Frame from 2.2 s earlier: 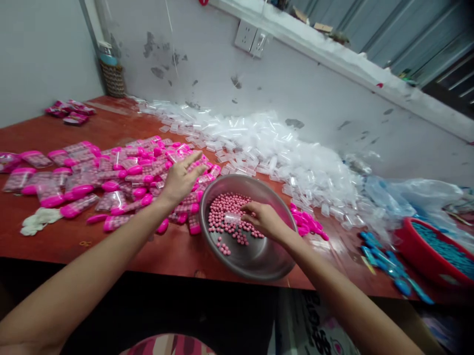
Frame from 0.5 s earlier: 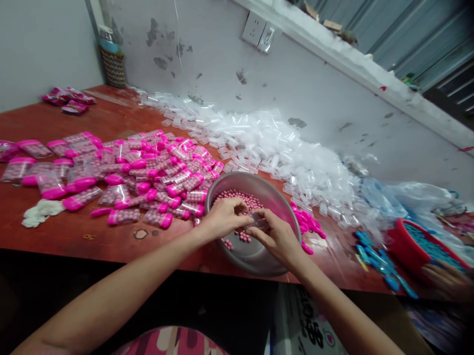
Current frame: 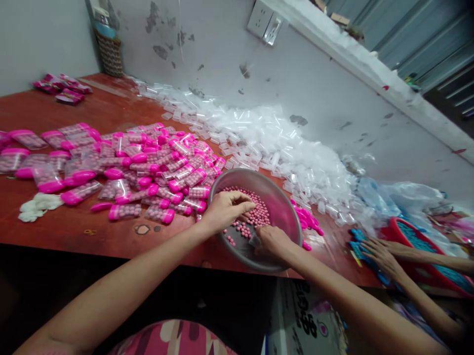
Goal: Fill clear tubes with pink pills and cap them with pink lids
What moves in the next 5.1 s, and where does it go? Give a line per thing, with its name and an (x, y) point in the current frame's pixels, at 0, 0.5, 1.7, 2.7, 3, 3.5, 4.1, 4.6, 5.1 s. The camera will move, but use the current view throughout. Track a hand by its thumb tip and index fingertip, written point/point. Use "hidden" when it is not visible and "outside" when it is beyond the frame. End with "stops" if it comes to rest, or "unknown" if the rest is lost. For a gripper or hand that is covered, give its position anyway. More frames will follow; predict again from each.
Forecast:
clear plastic tube: (254, 240) hidden (274, 224) (270, 218) (267, 219) (262, 221) (263, 216) (267, 218) (262, 227)
pink flip lid: hidden hidden hidden (320, 240) (280, 218) (274, 221) (271, 214) (275, 215) (270, 226)
left hand: (256, 205)/(255, 205) (246, 191)/(246, 195) (278, 228)/(276, 223) (276, 215)/(275, 214) (277, 223)/(275, 221) (268, 219)/(269, 225) (269, 218)/(273, 215) (271, 221)/(275, 225) (270, 227)/(276, 231)
right hand: (260, 248)/(260, 239) (225, 222)/(222, 216) (280, 230)/(277, 224) (318, 229)/(314, 221) (285, 225)/(280, 214) (278, 224)/(270, 216) (277, 216)/(267, 206) (279, 222)/(273, 206) (273, 234)/(265, 217)

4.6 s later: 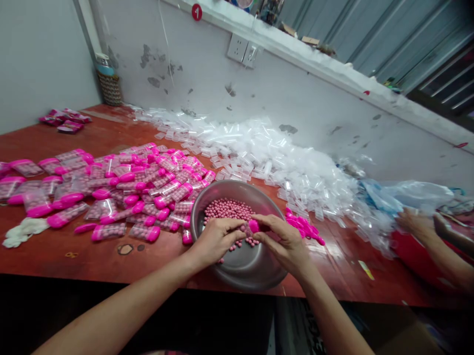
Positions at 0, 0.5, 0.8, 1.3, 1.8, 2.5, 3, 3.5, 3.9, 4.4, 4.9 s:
clear plastic tube: (245, 230) (241, 239) (240, 230) (238, 238) (220, 199) hidden hidden hidden hidden hidden hidden
pink flip lid: (253, 226) (249, 239) (256, 230) (248, 238) (228, 190) hidden hidden hidden hidden hidden hidden
clear plastic tube: hidden hidden hidden hidden hidden hidden hidden (288, 200) (255, 222) (246, 251) (218, 232)
left hand: (248, 233)/(255, 236) (248, 239)/(255, 244) (247, 232)/(254, 225) (245, 239)/(250, 243) (226, 196)/(221, 185) (220, 202)/(217, 190) (217, 211)/(221, 202) (252, 220)/(256, 209) (248, 229)/(253, 232) (222, 215)/(227, 207) (214, 209)/(221, 205)
right hand: (257, 233)/(251, 216) (253, 246)/(243, 228) (277, 240)/(271, 225) (252, 235)/(246, 228) (289, 220)/(284, 209) (309, 210)/(306, 207) (289, 204)/(289, 202) (294, 202)/(290, 192) (256, 233)/(251, 216) (252, 258)/(253, 254) (216, 235)/(220, 230)

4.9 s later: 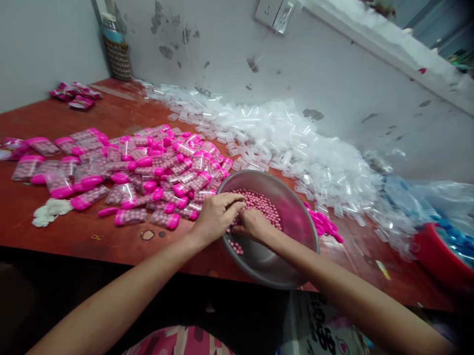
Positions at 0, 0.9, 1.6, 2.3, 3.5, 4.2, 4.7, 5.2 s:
clear plastic tube: (236, 223) (254, 210) (228, 214) (243, 220) (257, 218) (251, 222) (187, 195) hidden
pink flip lid: hidden hidden hidden (330, 217) (277, 220) (263, 222) (192, 180) hidden
left hand: (242, 203)/(249, 199) (275, 215)/(276, 209) (280, 221)/(273, 213) (286, 226)/(284, 218) (284, 225)/(286, 216) (281, 221)/(283, 214) unknown
right hand: (235, 227)/(238, 221) (271, 222)/(269, 214) (347, 222)/(341, 220) (340, 218)/(339, 218) (318, 234)/(308, 222) (299, 221)/(283, 211) (306, 190)/(300, 185) (299, 185)/(303, 187)

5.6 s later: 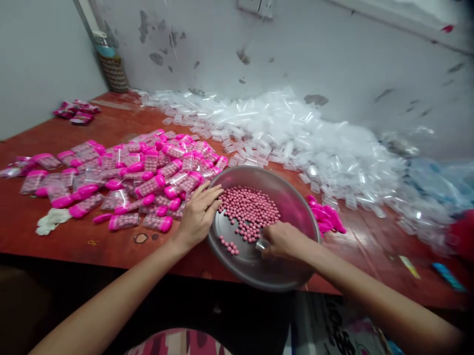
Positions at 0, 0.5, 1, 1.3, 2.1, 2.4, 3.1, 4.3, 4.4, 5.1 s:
clear plastic tube: (262, 245) (234, 220) (237, 206) (258, 208) (268, 223) (256, 208) (258, 213) (260, 218) stops
left hand: (220, 201)/(226, 190) (217, 201)/(226, 195) (224, 203)/(233, 187) (258, 212)/(265, 206) (275, 227)/(269, 219) (256, 204)/(254, 198) (262, 214)/(255, 206) (268, 222)/(264, 213) stops
right hand: (266, 252)/(269, 245) (232, 224)/(240, 220) (239, 211)/(237, 200) (261, 218)/(260, 197) (275, 233)/(276, 229) (303, 230)/(297, 214) (330, 219)/(330, 217) (338, 250)/(336, 253) (341, 254)/(338, 255) (324, 253)/(315, 243)

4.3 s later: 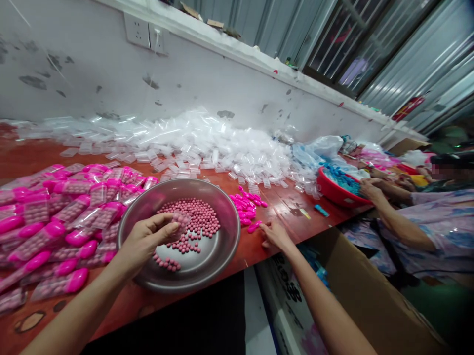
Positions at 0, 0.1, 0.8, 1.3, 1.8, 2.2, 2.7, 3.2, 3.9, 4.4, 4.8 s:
clear plastic tube: (176, 225) (176, 224) (177, 223) (172, 225) (172, 225) (171, 227) (166, 237) (166, 230) (174, 241) (173, 235) (172, 240)
pink flip lid: (254, 227) (254, 226) (251, 232) (255, 228) (260, 224) (182, 215) (180, 230) (188, 223) (188, 235) (189, 230) (185, 237)
left hand: (180, 226)/(182, 219) (180, 225)/(182, 218) (180, 225)/(182, 219) (175, 227)/(181, 221) (172, 227)/(180, 226) (172, 231)/(182, 225) (169, 235)/(181, 235) (168, 227)/(182, 218) (176, 236)/(187, 233) (174, 211)/(183, 211) (172, 214)/(181, 210)
right hand: (262, 223)/(262, 226) (263, 225)/(263, 227) (253, 231)/(247, 226) (258, 232)/(256, 230) (259, 221)/(258, 218) (185, 218)/(183, 206) (185, 238)/(168, 223) (201, 230)/(195, 212) (185, 228)/(179, 225) (190, 206)/(173, 212) (181, 235)/(181, 241)

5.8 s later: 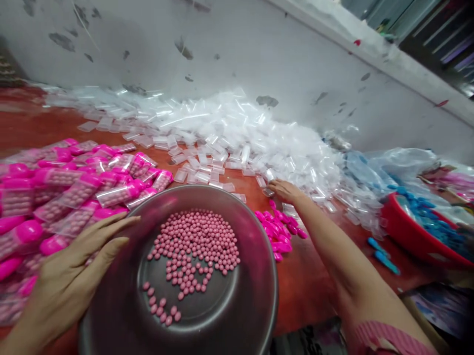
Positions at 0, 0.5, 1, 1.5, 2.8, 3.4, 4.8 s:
clear plastic tube: (268, 191) (264, 202) (224, 291) (213, 282) (193, 308) (190, 274) (183, 332)
metal bowl of pink pills: (183, 281) (193, 290) (195, 290) (192, 288) (191, 299) stops
right hand: (274, 193)/(268, 191) (265, 210)/(259, 204) (231, 302)/(231, 281) (215, 300)/(216, 284) (205, 321)/(198, 288) (306, 228)/(296, 223) (200, 347)/(202, 308)

